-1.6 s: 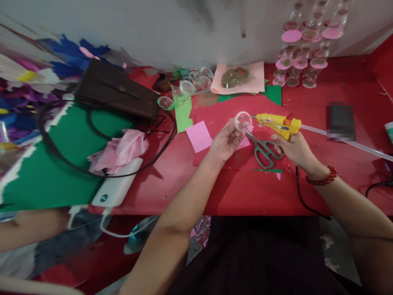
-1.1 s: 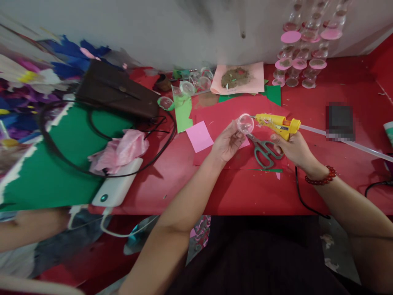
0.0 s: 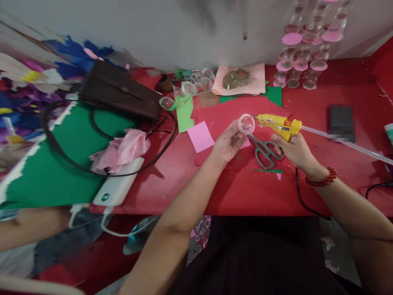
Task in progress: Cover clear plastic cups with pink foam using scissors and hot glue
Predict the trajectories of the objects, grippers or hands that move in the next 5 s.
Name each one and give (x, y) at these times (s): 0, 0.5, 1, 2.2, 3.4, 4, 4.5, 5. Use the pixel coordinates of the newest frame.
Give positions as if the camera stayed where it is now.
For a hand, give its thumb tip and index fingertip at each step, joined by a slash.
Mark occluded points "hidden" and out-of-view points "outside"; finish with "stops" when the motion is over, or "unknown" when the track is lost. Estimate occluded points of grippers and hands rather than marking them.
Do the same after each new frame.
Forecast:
clear plastic cup: (246, 125) (249, 127) (249, 127) (249, 127) (242, 123) (242, 123) (230, 117) (228, 116)
yellow hot glue gun: (279, 125) (280, 125) (280, 125) (279, 128) (279, 127) (279, 127) (292, 120) (301, 127)
left hand: (240, 120)/(242, 118) (243, 122)/(244, 121) (243, 122)/(244, 121) (245, 122)/(246, 121) (232, 120)/(240, 118) (234, 119)/(239, 116) (223, 110)/(226, 114) (220, 108)/(221, 119)
right hand: (266, 133)/(276, 142) (267, 134)/(273, 141) (265, 134)/(274, 142) (265, 137)/(272, 141) (265, 134)/(275, 145) (265, 135)/(273, 143) (287, 130)/(289, 125) (317, 140)/(307, 127)

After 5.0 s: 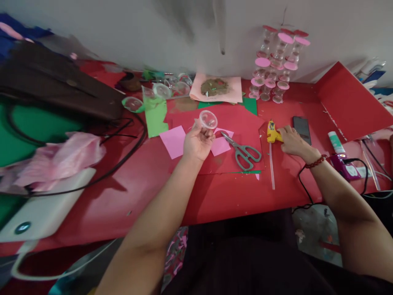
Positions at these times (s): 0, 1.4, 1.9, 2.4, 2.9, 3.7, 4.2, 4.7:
clear plastic cup: (208, 121) (193, 112) (222, 133) (231, 137) (233, 139) (234, 141) (226, 146) (228, 148)
pink foam square: hidden (236, 116) (236, 135) (237, 136) (237, 135) (235, 136) (226, 142) (228, 143)
left hand: (199, 114)/(201, 124) (181, 107)/(186, 110) (227, 134)/(227, 122) (236, 144)/(236, 129) (238, 145)/(237, 133) (233, 141)/(230, 130) (232, 146)/(224, 136) (233, 144)/(227, 131)
right hand: (285, 144)/(278, 134) (245, 113)/(238, 114) (236, 141)/(232, 134) (235, 143)/(230, 134) (232, 141)/(236, 137) (231, 145)/(235, 134) (230, 151)/(233, 139) (232, 154)/(238, 141)

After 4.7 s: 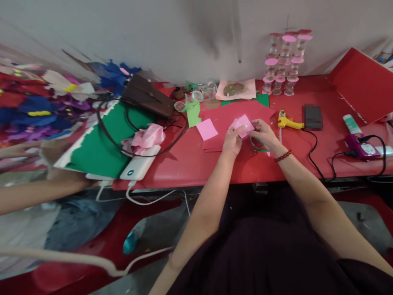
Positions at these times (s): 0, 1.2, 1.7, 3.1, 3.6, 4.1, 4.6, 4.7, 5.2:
left hand: (246, 124)/(242, 117) (242, 129)/(238, 122) (245, 131)/(240, 123) (241, 130)/(234, 124) (245, 134)/(242, 124) (244, 133)/(238, 125) (243, 132)/(236, 124) (244, 133)/(236, 124) (245, 133)/(239, 122)
right hand: (245, 133)/(250, 125) (250, 131)/(251, 129) (251, 130)/(252, 128) (257, 121)/(257, 121) (251, 131)/(251, 130) (252, 127)/(253, 124) (248, 133)/(249, 127) (249, 132)/(251, 128) (245, 133)/(248, 126)

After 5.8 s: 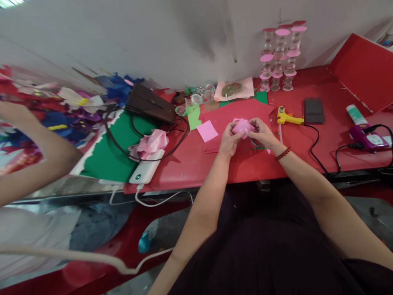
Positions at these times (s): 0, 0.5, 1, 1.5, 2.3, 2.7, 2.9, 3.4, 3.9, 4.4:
left hand: (245, 132)/(238, 123) (245, 133)/(240, 123) (240, 129)/(235, 121) (240, 129)/(235, 124) (245, 130)/(236, 125) (239, 127)/(232, 125) (238, 126)/(232, 123) (237, 126)/(232, 125) (248, 131)/(242, 126) (241, 127)/(238, 131)
right hand: (243, 133)/(248, 126) (244, 133)/(248, 125) (248, 132)/(248, 124) (252, 132)/(249, 125) (249, 126)/(252, 127) (253, 116)/(258, 122) (260, 110)/(263, 125) (254, 116)/(257, 124) (246, 127)/(248, 123) (245, 129)/(248, 126)

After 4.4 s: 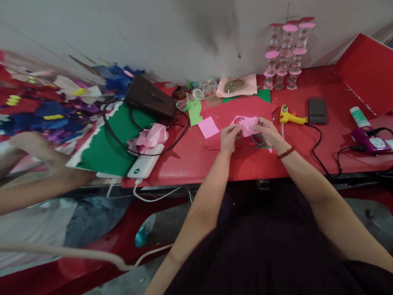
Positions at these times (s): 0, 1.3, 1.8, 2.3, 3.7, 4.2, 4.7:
left hand: (243, 124)/(240, 129) (240, 123)/(241, 126) (248, 126)/(243, 122) (241, 122)/(239, 123) (239, 122)/(239, 122) (240, 122)/(239, 119) (242, 123)/(237, 116)
right hand: (248, 127)/(251, 124) (251, 121)/(252, 123) (245, 127)/(250, 123) (259, 112)/(260, 120) (259, 116)/(258, 119) (254, 118)/(255, 116) (241, 136)/(243, 117)

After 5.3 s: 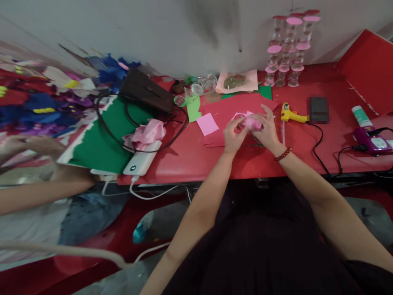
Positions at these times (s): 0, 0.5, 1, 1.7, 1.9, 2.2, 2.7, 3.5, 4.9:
pink foam square: (253, 122) (254, 123) (254, 124) (254, 126) (253, 125) (253, 125) (251, 122) (244, 122) (242, 122)
left hand: (252, 126)/(247, 118) (251, 125)/(247, 120) (249, 125)/(247, 122) (249, 128)/(248, 126) (245, 127)/(247, 124) (248, 123)/(246, 124) (240, 119)/(242, 117) (245, 121)/(245, 119) (243, 118)/(239, 107)

